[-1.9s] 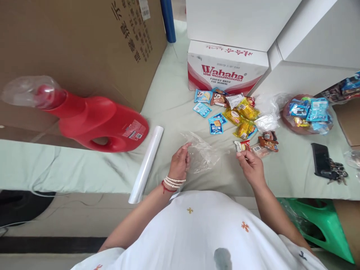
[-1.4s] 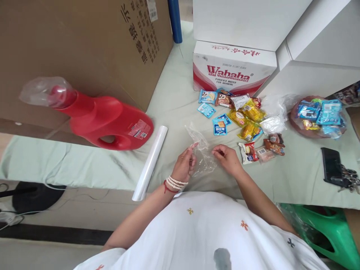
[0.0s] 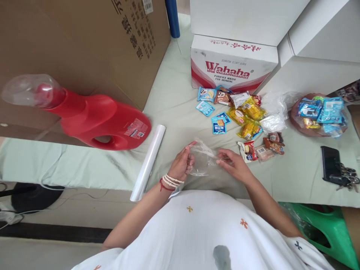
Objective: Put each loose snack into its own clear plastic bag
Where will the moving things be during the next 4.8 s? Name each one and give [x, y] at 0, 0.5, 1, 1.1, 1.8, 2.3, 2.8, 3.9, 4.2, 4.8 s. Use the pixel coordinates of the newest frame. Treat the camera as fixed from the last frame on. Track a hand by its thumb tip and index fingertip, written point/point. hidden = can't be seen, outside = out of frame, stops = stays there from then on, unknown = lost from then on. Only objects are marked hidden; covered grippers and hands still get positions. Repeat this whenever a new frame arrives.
clear plastic wrap sheet: [201, 158] [208, 158] [200, 158] [201, 156] [202, 159] [207, 154] [213, 154] [209, 149] [209, 150] [210, 154]
left hand: [190, 144]/[196, 143] [186, 147]/[192, 147] [186, 149]/[192, 147] [186, 149]/[191, 148] [183, 152]/[189, 147] [192, 158]/[193, 144] [202, 144]/[199, 147] [181, 140]/[175, 138] [192, 141]/[195, 146] [197, 147]/[193, 157]
right hand: [219, 159]/[218, 152] [239, 145]/[237, 149] [210, 147]/[211, 147] [210, 147]/[210, 149] [211, 150]/[214, 153] [221, 148]/[219, 148] [228, 149]/[226, 149] [238, 149]/[237, 142] [209, 175]/[205, 174] [220, 122]/[228, 124]

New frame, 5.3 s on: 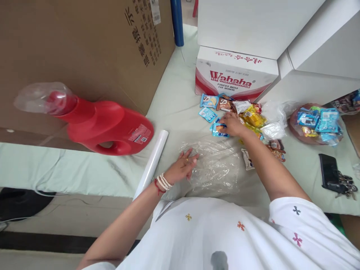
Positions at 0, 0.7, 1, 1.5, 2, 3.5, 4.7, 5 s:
clear plastic wrap sheet: [214, 167] [214, 163] [211, 164] [214, 163] [206, 166] [202, 164] [228, 166] outside
blue snack packets: [219, 128] [209, 114] [206, 116] [216, 121] [203, 166] [202, 164] [228, 166] outside
left hand: [199, 165]/[190, 179] [186, 188]/[197, 181] [190, 185]/[198, 181] [196, 184]/[191, 184] [185, 186]/[192, 176] [187, 169]/[187, 169] [231, 170]/[229, 157] [202, 164]/[198, 158]
right hand: [221, 131]/[219, 125] [210, 113]/[214, 112] [207, 115]/[212, 108] [215, 121]/[217, 123] [206, 176]/[201, 160] [214, 168]/[199, 168] [231, 165]/[226, 160] outside

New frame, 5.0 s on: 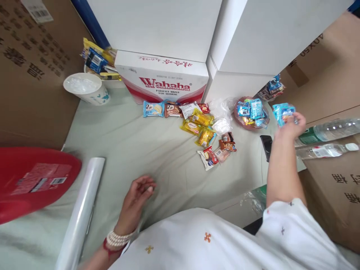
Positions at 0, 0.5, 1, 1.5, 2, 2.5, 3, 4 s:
clear plastic wrap sheet: hidden hidden hidden [206, 115] [165, 170] [167, 178] [155, 188] [161, 201]
small crumpled plastic wad: hidden hidden hidden hidden [114, 135] [114, 135] [121, 129] [144, 128]
white paper cup: [88, 89] [88, 89] [88, 89] [88, 89] [88, 89] [88, 89] [88, 89] [225, 95]
left hand: [153, 185]/[150, 178] [149, 192]/[148, 191] [140, 194]/[139, 194] [146, 195]/[145, 193] [164, 170]/[169, 173] [160, 176]/[164, 187] [145, 185]/[147, 193] [145, 198]/[148, 209]
right hand: [288, 116]/[290, 113] [264, 96]/[265, 98] [263, 91]/[260, 93] [205, 126]/[206, 128] [173, 172]/[174, 173] [164, 174]/[168, 176] [138, 135]/[138, 139] [231, 105]/[238, 106]

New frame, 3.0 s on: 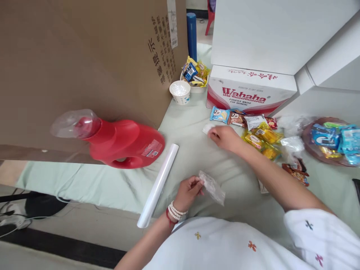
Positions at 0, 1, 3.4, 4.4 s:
clear plastic wrap sheet: [212, 187] [214, 201] [215, 191] [203, 196]
white paper cup: [181, 92] [316, 115] hidden hidden
left hand: [206, 180]/[203, 187] [204, 193]/[201, 202] [204, 184]/[202, 193] [188, 192]/[191, 198]
right hand: [209, 135]/[207, 138] [319, 128]/[332, 132] [232, 127]/[234, 127] [183, 97]/[183, 90]

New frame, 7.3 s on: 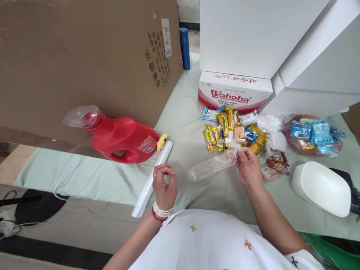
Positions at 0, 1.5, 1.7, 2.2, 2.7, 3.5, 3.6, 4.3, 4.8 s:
clear plastic wrap sheet: [213, 165] [218, 168] [221, 168] [222, 171] [218, 176] [213, 187] [212, 183] [220, 182] [215, 184]
left hand: [177, 173]/[176, 173] [205, 184]/[209, 178] [215, 185]/[214, 183] [213, 174]/[212, 180] [184, 173]/[184, 163] [206, 168]/[210, 167] [197, 165]/[202, 162] [201, 181]/[209, 169] [195, 187]/[198, 172]
right hand: [238, 148]/[238, 152] [222, 170]/[223, 172] [223, 169]/[224, 172] [221, 182]/[221, 186] [232, 193]/[236, 198] [222, 174]/[222, 177] [221, 167]/[221, 173] [238, 165]/[237, 169] [218, 137]/[225, 139]

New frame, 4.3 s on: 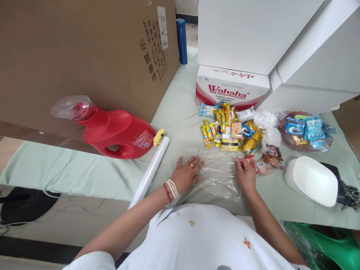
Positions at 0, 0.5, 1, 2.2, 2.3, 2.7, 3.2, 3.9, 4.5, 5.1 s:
clear plastic wrap sheet: [217, 176] [212, 179] [208, 179] [196, 176] [198, 175] [198, 166] [200, 167] [205, 168] [203, 166] [201, 165]
yellow snack bars: [208, 133] [208, 133] [207, 133] [198, 173] [201, 172] [201, 172] [201, 172] [205, 166] [203, 166] [201, 165]
left hand: [198, 176]/[205, 164] [192, 182]/[195, 167] [189, 186]/[191, 170] [170, 202]/[186, 185] [168, 211]/[187, 193] [176, 174]/[175, 175] [180, 167]/[175, 157] [199, 176]/[202, 169] [197, 175]/[202, 169] [192, 172]/[191, 170]
right hand: [235, 160]/[233, 164] [215, 133]/[222, 134] [213, 134]/[216, 134] [207, 196]/[202, 174] [215, 204]/[209, 187] [215, 164]/[215, 164] [195, 153]/[195, 154] [204, 179]/[193, 175] [198, 164]/[198, 165] [203, 185]/[197, 173]

